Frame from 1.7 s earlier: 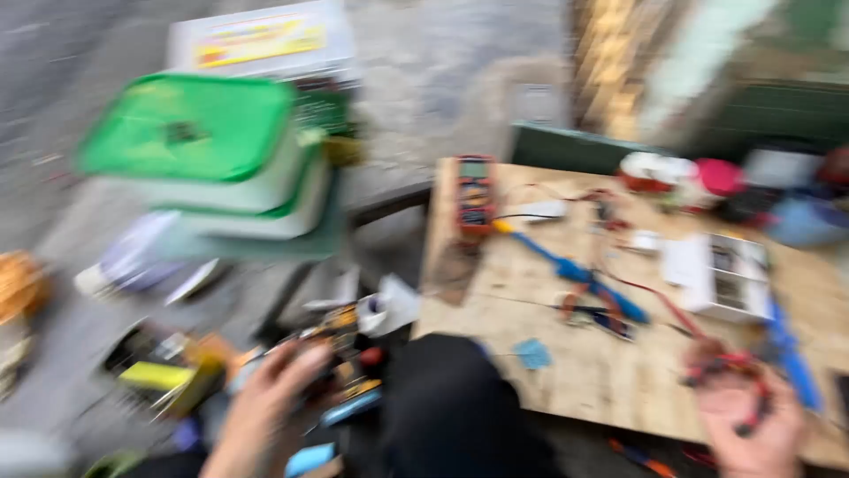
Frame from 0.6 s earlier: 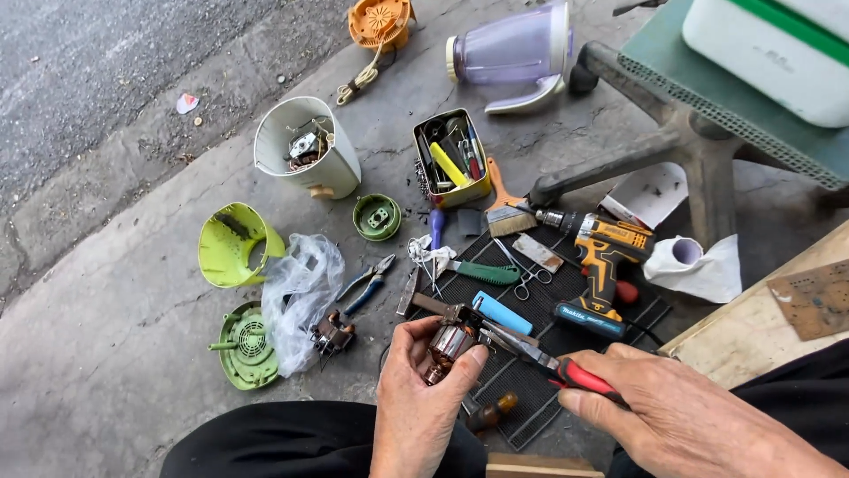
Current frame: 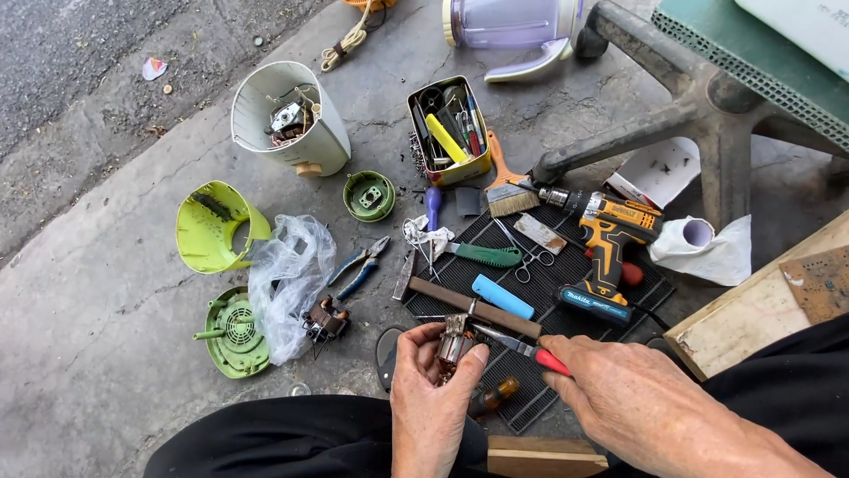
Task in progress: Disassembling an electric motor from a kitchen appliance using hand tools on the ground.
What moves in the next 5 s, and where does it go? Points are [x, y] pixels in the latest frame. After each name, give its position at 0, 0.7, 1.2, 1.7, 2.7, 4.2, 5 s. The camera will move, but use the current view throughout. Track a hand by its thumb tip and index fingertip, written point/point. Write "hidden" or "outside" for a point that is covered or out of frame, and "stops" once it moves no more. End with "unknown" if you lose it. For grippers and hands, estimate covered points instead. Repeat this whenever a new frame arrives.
motor rotor with metal bracket: [454, 347] [456, 345] [462, 347] [464, 347] [477, 332] [504, 361] [501, 360]
red-handled needle-nose pliers: [535, 353] [536, 352] [537, 352] [538, 354] [543, 347] [580, 372] [591, 381]
left hand: [482, 348]/[449, 331] [483, 347]/[458, 330] [490, 354]/[463, 331] [492, 359]/[464, 329] [503, 341]/[488, 320] [535, 388]/[527, 323] [542, 377]/[526, 297]
right hand: [544, 378]/[561, 380] [539, 371]/[571, 395] [540, 370]/[572, 396] [537, 372]/[558, 382] [544, 368]/[561, 352] [576, 390]/[555, 336] [557, 379]/[537, 331]

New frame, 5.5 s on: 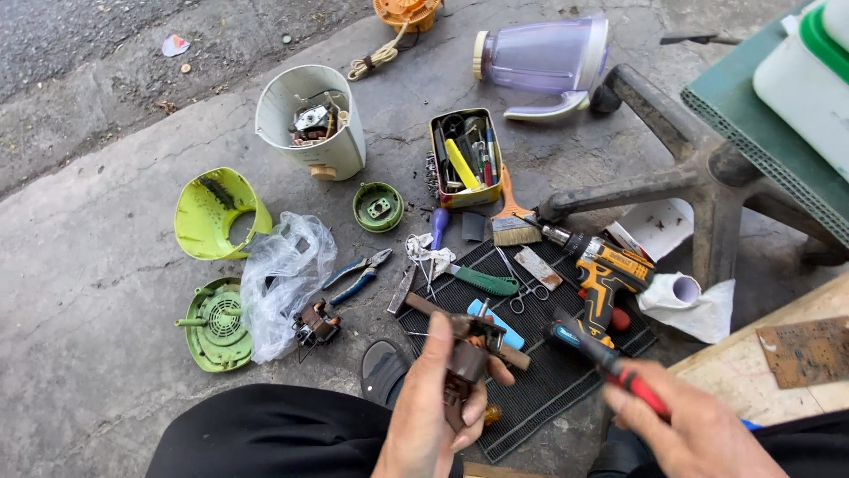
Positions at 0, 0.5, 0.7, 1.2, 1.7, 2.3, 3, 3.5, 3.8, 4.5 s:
motor rotor with metal bracket: [466, 361] [520, 394] [522, 393] [523, 385] [509, 378] [500, 370] [502, 360] [505, 352] [507, 356] [607, 421]
red-handled needle-nose pliers: [617, 372] [582, 342] [569, 341] [565, 342] [607, 343] [573, 404] [559, 386] [557, 377] [565, 381] hidden
left hand: [439, 319]/[508, 371] [495, 340]/[538, 367] [497, 345]/[546, 372] [509, 346]/[533, 377] [492, 348]/[526, 366] [494, 356]/[505, 354] [525, 369]/[505, 339] [516, 360]/[513, 345] [522, 373]/[511, 340] [621, 458]/[600, 360]
right hand: [613, 403]/[605, 381] [559, 361]/[546, 374] [558, 361]/[546, 390] [547, 355]/[538, 377] [594, 360]/[566, 363] [584, 434]/[578, 379] [569, 408]/[567, 362] [570, 399]/[572, 355] [566, 404]/[563, 365] [585, 393]/[576, 349]

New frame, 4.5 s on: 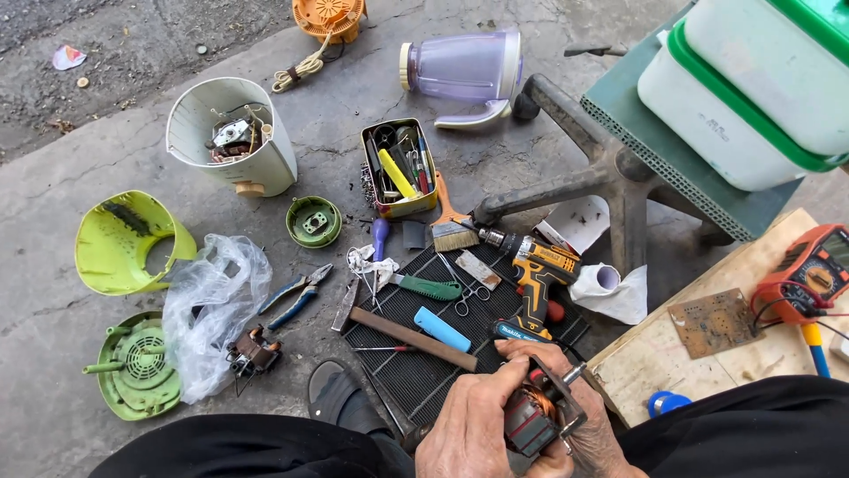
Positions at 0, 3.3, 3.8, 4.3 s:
motor rotor with metal bracket: [533, 418] [504, 399] [492, 386] [451, 357]
red-handled needle-nose pliers: hidden hidden [546, 416] [504, 405]
left hand: [549, 452]/[523, 361] [529, 410]/[494, 363] [513, 395]/[479, 357] [498, 356]/[439, 311]

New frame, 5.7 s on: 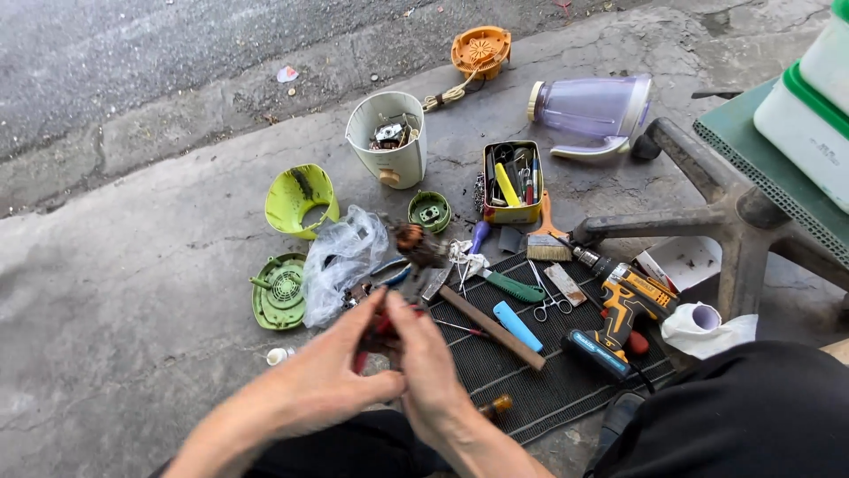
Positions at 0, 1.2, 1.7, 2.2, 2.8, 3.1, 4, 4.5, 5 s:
motor rotor with metal bracket: [419, 247] [399, 223] [407, 220] [409, 223] [405, 233] stops
red-handled needle-nose pliers: [382, 323] [399, 267] [408, 264] [409, 266] [412, 270] [412, 272] [411, 271] [413, 279] [413, 269]
wooden-handled hammer: [480, 319] [462, 305] [470, 282] [461, 259] [425, 247] [420, 244] [424, 246] [432, 246] [504, 358]
left hand: [403, 378]/[410, 307] [405, 286]/[389, 275] [416, 284]/[399, 274] [414, 288]/[399, 279] [414, 293]/[394, 269] [412, 293]/[393, 268] [413, 301]/[392, 269] [413, 304]/[391, 271] [416, 302]/[397, 265]
right hand: [393, 296]/[366, 316] [477, 334]/[486, 312] [473, 301]/[476, 311] [456, 284]/[465, 277] [433, 272]/[428, 238] [428, 265]/[423, 232] [433, 268]/[425, 235] [440, 267]/[432, 234] [509, 376]/[512, 342]

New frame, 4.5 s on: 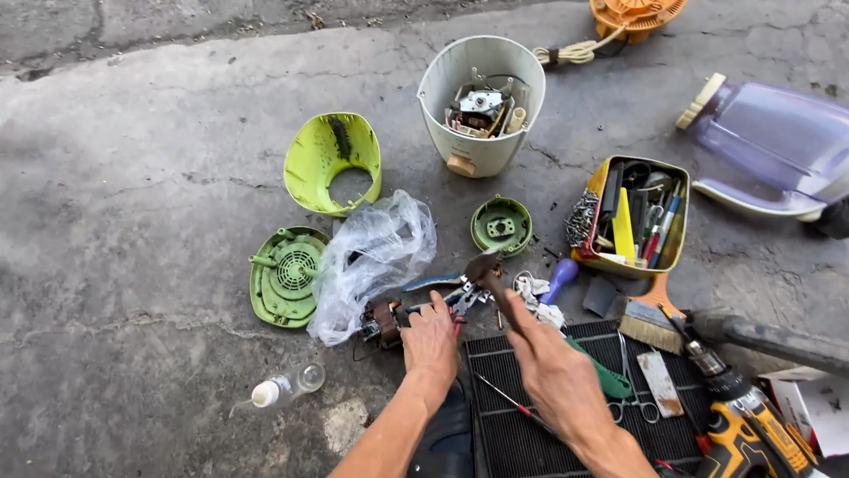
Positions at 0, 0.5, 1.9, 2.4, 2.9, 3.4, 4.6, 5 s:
motor rotor with metal bracket: [478, 276] [478, 276] [599, 405] [546, 437] [524, 444] [526, 449] [510, 441] [497, 431]
red-handled needle-nose pliers: [458, 313] [463, 309] [428, 396] [421, 407] stops
wooden-handled hammer: [505, 305] [541, 430] outside stops
left hand: [446, 336]/[429, 287] [454, 343]/[440, 287] [409, 418]/[408, 371] outside/[506, 399] outside/[507, 430] outside/[495, 431] [486, 458]/[483, 411] [467, 431]/[469, 410]
right hand: [509, 339]/[511, 289] [545, 463]/[560, 421] [605, 404]/[609, 382] [571, 436]/[566, 415] [551, 455]/[543, 417] [551, 450]/[535, 423] outside/[519, 429] outside/[509, 454]

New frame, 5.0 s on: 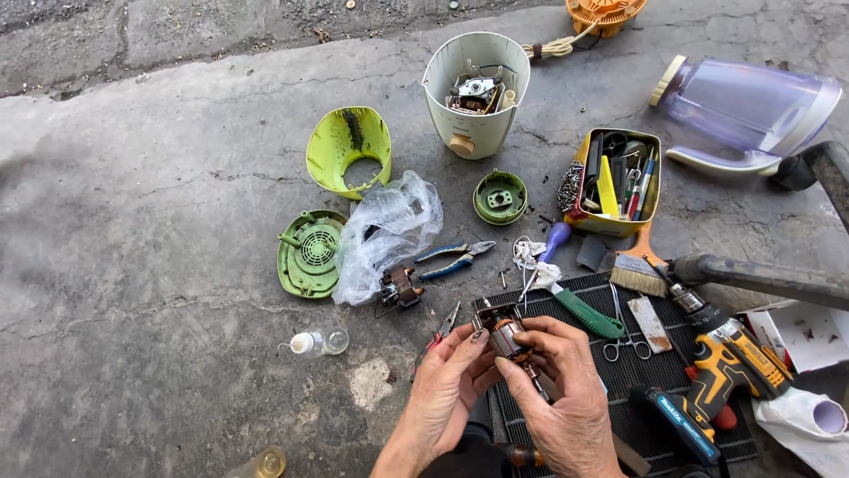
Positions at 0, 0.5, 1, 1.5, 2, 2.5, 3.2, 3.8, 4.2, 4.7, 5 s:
motor rotor with metal bracket: [508, 336] [516, 335] [517, 334] [513, 335] [518, 314] [513, 295] [523, 291] [527, 287] [527, 285] [524, 289] [519, 289]
red-handled needle-nose pliers: [438, 337] [438, 337] [438, 337] [438, 337] [438, 337] [438, 329] [456, 321] [475, 305] stops
left hand: [484, 337]/[484, 326] [488, 331]/[491, 318] [490, 329]/[491, 322] [499, 321]/[512, 320] [490, 319]/[496, 314] [445, 338]/[431, 343] [459, 344]/[454, 321] [477, 329]/[472, 336] [480, 329]/[473, 337] [486, 329]/[479, 337] [485, 324]/[481, 334]
right hand: [504, 366]/[519, 337] [506, 356]/[517, 310] [505, 350]/[517, 310] [499, 347]/[515, 311] [505, 319]/[521, 292] [501, 304]/[514, 277] [532, 278]/[528, 281] [535, 275]/[530, 278] [533, 273]/[528, 275] [530, 281]/[525, 278] [521, 283]/[517, 277]

